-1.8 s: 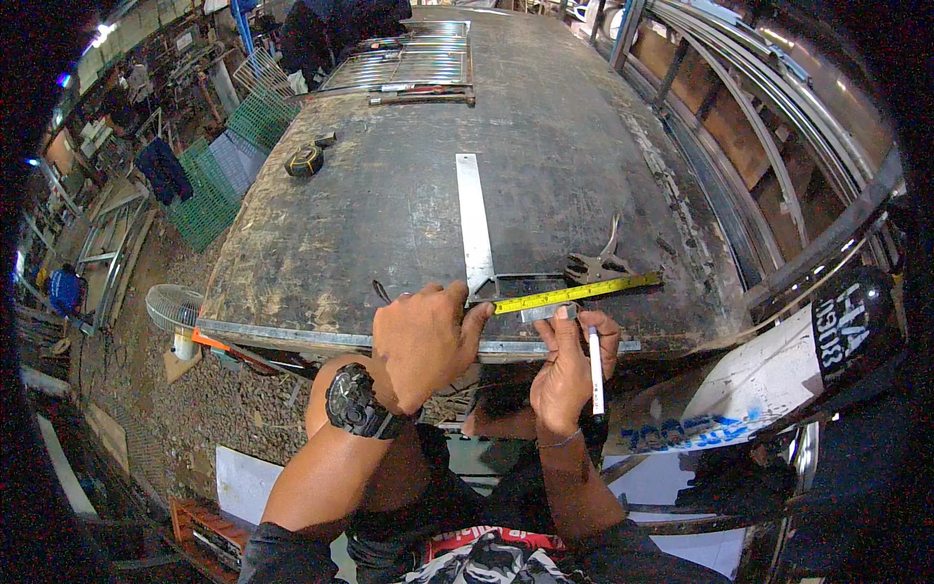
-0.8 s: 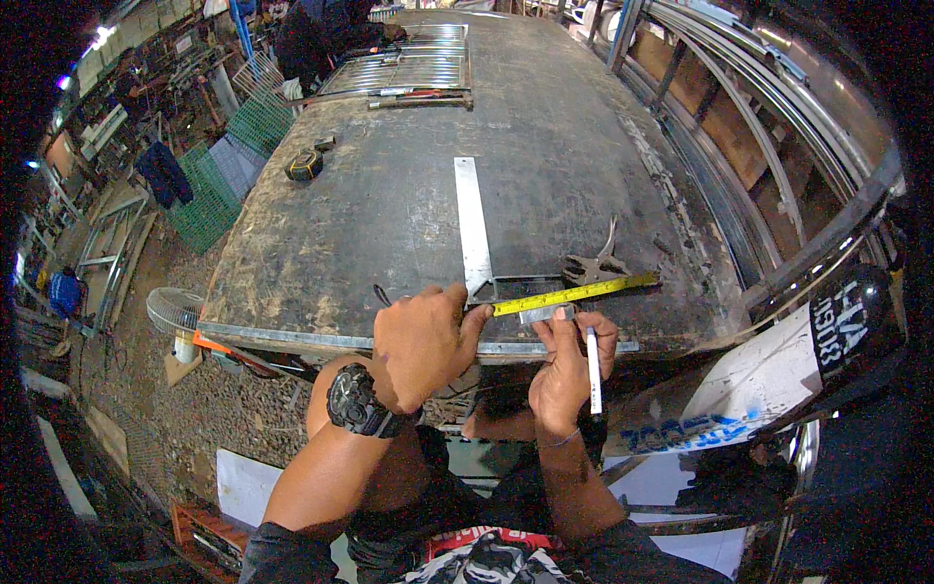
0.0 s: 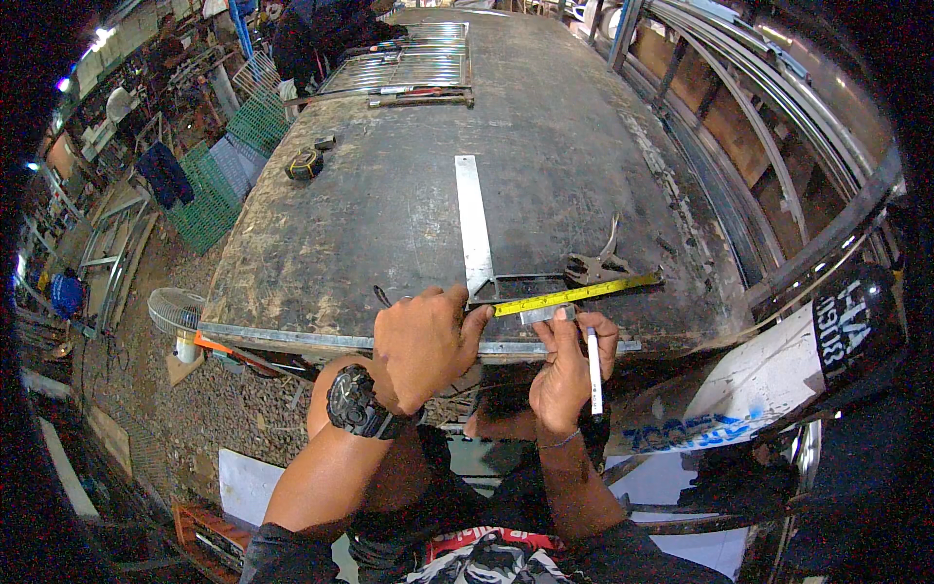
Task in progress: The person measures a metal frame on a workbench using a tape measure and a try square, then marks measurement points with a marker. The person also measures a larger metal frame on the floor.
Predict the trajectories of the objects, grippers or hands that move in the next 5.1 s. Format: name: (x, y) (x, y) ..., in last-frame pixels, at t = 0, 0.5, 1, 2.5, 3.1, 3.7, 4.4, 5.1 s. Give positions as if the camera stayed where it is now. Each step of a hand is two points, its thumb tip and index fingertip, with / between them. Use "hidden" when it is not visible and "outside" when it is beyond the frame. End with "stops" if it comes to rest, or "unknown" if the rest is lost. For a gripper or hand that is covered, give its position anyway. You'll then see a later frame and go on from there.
purple and yellow tape measure: (499, 310) (500, 309) (500, 309) (359, 264) (344, 289) stops
white marker pen: (595, 372) (594, 372) (594, 372) (599, 339) (569, 319) (589, 325) (571, 365) (564, 363)
small flat metal piece: (544, 314) (545, 314) (545, 314) (537, 322) (516, 318) (530, 323) stops
left hand: (483, 312)/(458, 310) (484, 313)/(456, 312) (483, 314)/(458, 311) (398, 270)/(357, 258) (507, 325)/(517, 285) (511, 331)/(508, 314) stops
right hand: (563, 316)/(581, 319) (562, 316)/(581, 320) (562, 317)/(581, 319) (552, 311)/(568, 301) (526, 304)/(533, 290) (553, 291)/(553, 282) (538, 336)/(550, 339) (535, 331)/(544, 337)

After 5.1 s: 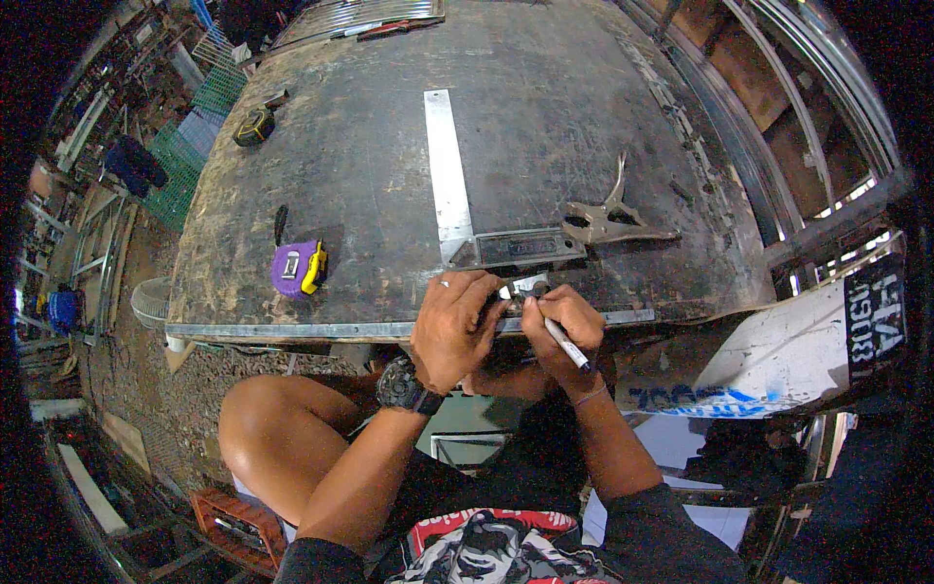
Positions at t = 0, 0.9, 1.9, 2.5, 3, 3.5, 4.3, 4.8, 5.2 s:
white marker pen: (563, 340) (567, 333) (573, 334) (571, 334) (577, 335) (566, 333) (575, 332) (602, 313) (607, 313)
right hand: (527, 300)/(539, 309) (532, 294)/(546, 303) (540, 293)/(552, 304) (541, 294)/(553, 305) (542, 294)/(554, 305) (532, 292)/(544, 304) (539, 291)/(552, 299) (579, 280)/(571, 270) (590, 271)/(586, 253)

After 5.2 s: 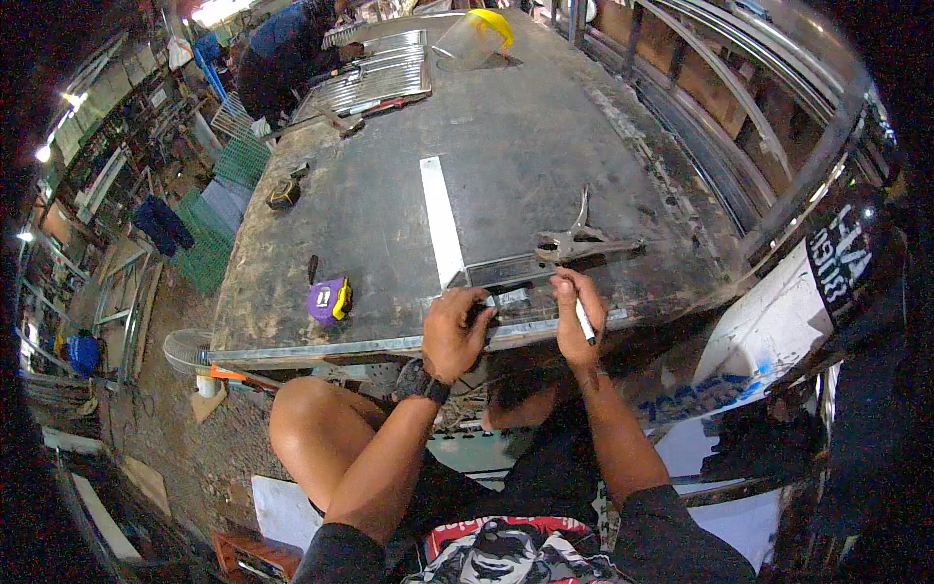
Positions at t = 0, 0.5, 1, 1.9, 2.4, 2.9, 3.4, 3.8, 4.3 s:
white marker pen: (582, 317) (578, 302) (587, 308) (584, 308) (589, 307) (539, 316) (650, 259) (654, 231) (664, 224)
left hand: (492, 311)/(481, 295) (489, 309)/(480, 290) (450, 248)/(446, 241) (458, 275)/(456, 265) (460, 273)/(457, 263) (448, 268)/(446, 257) (433, 277)/(434, 270) (420, 278)/(418, 272) (413, 280)/(412, 275)
right hand: (561, 283)/(558, 270) (560, 274)/(556, 266) (568, 275)/(562, 266) (566, 288)/(577, 286) (564, 288)/(573, 282) (523, 299)/(520, 284) (634, 241)/(637, 235) (649, 226)/(656, 209) (661, 225)/(668, 209)

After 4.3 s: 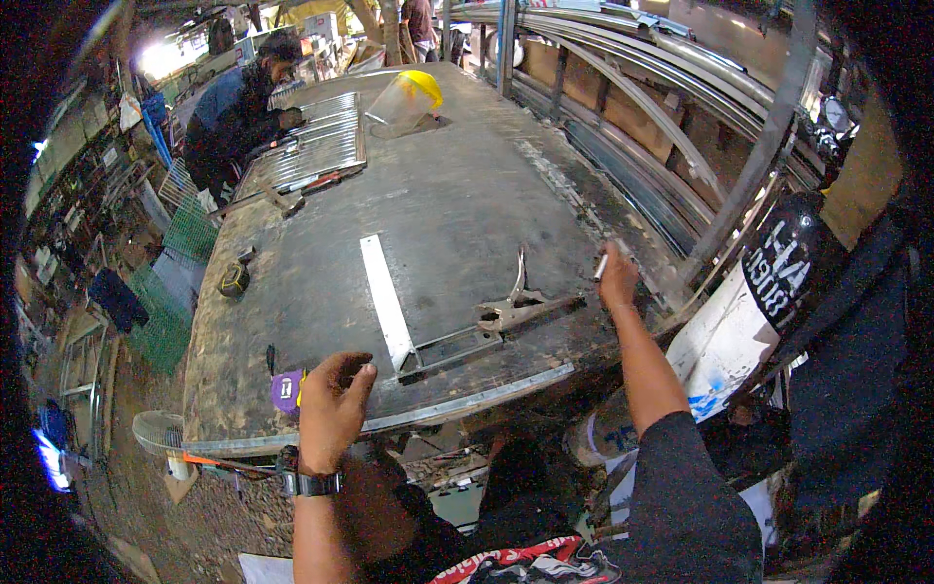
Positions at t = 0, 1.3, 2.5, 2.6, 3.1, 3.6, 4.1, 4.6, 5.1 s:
purple and yellow tape measure: (289, 390) (289, 390) (280, 375) (277, 368) (315, 379) stops
white marker pen: (601, 267) (591, 402) (616, 406) (625, 408) (603, 429) (505, 514) (445, 570) outside hidden
left hand: (368, 369)/(366, 363) (372, 392)/(369, 374) (289, 389)/(262, 363) (289, 384)/(263, 356) (249, 387)/(230, 356) (426, 532)/(425, 505) (385, 575)/(387, 565) outside (320, 484)/(312, 474)
right hand: (599, 268)/(604, 252) (573, 374)/(564, 359) (614, 395)/(609, 384) (621, 396)/(614, 386) (607, 421)/(600, 408) (515, 522)/(502, 507) (454, 581)/(436, 568) (443, 575)/(426, 563) (484, 461)/(483, 454)

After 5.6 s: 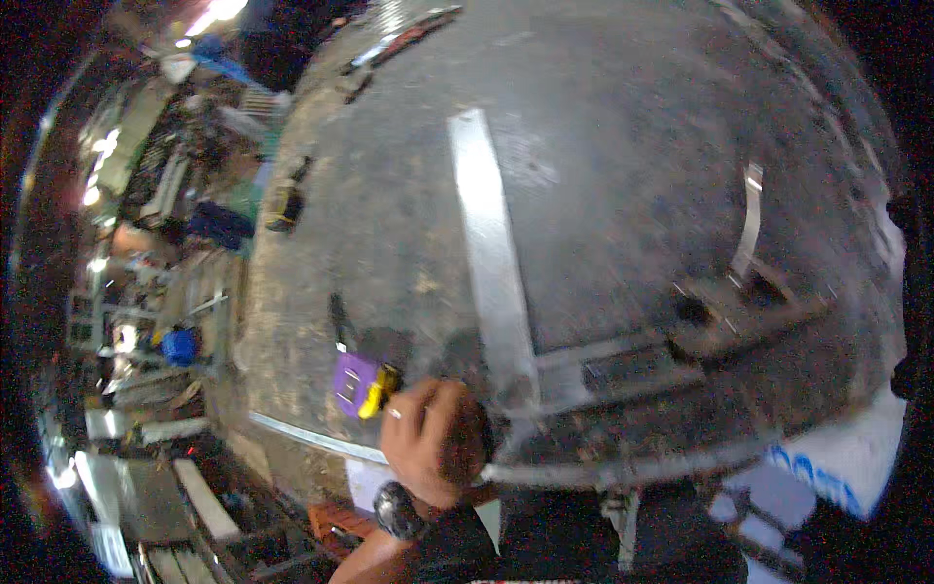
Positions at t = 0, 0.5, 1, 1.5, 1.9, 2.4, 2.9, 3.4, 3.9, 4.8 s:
small dark marker cap: hidden hidden hidden hidden (678, 449) outside outside outside hidden hidden
left hand: (463, 411)/(458, 389) (475, 426)/(464, 402) (467, 427)/(461, 405) (498, 413)/(486, 377) (493, 495)/(486, 488) outside outside outside outside/(501, 582) (484, 577)/(501, 579)
right hand: (644, 400)/(649, 390) (669, 415)/(672, 407) (676, 420)/(679, 411) (661, 393)/(661, 381) (675, 451)/(679, 433) outside outside outside outside outside

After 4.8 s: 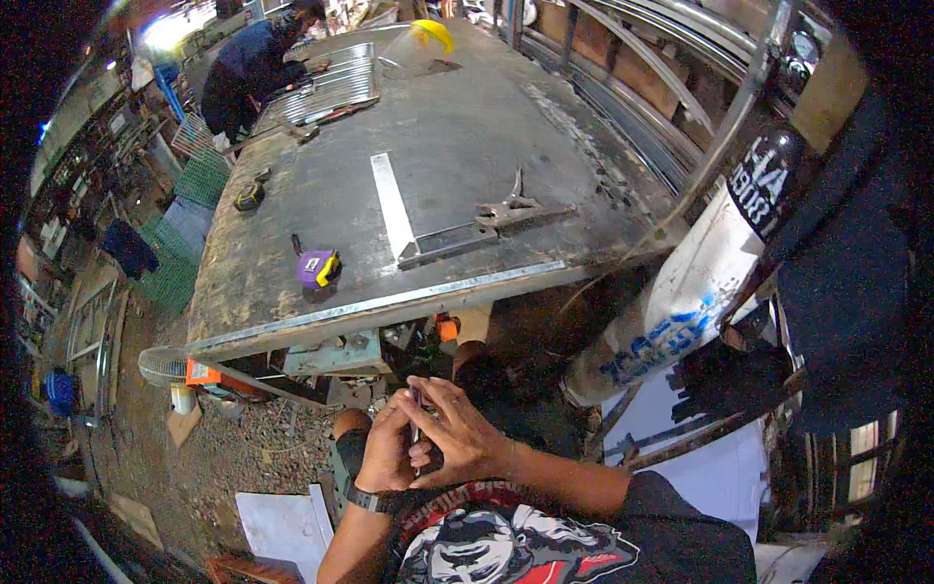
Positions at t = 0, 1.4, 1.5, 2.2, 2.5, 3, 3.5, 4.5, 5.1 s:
white marker pen: (416, 418) (421, 440) (422, 439) (376, 430) (352, 412) (338, 392) (318, 390) (262, 382) (381, 299)
long flat metal strip: (372, 304) (372, 304) (372, 304) (372, 304) (382, 305) (385, 248) (373, 277) (370, 281) (403, 262)
left hand: (407, 395)/(421, 398) (416, 409)/(426, 410) (419, 410)/(428, 411) (372, 410)/(383, 412) (350, 410)/(365, 412) (334, 393)/(346, 400) (339, 367)/(343, 373) (273, 393)/(276, 387) (385, 306)/(385, 293)
right hand: (416, 486)/(403, 393) (430, 485)/(400, 402) (430, 484)/(401, 401) (464, 316)/(460, 278) (477, 295)/(468, 282) (502, 280)/(492, 262) (483, 278)/(471, 265) (455, 265)/(456, 259) (468, 250)/(471, 235)

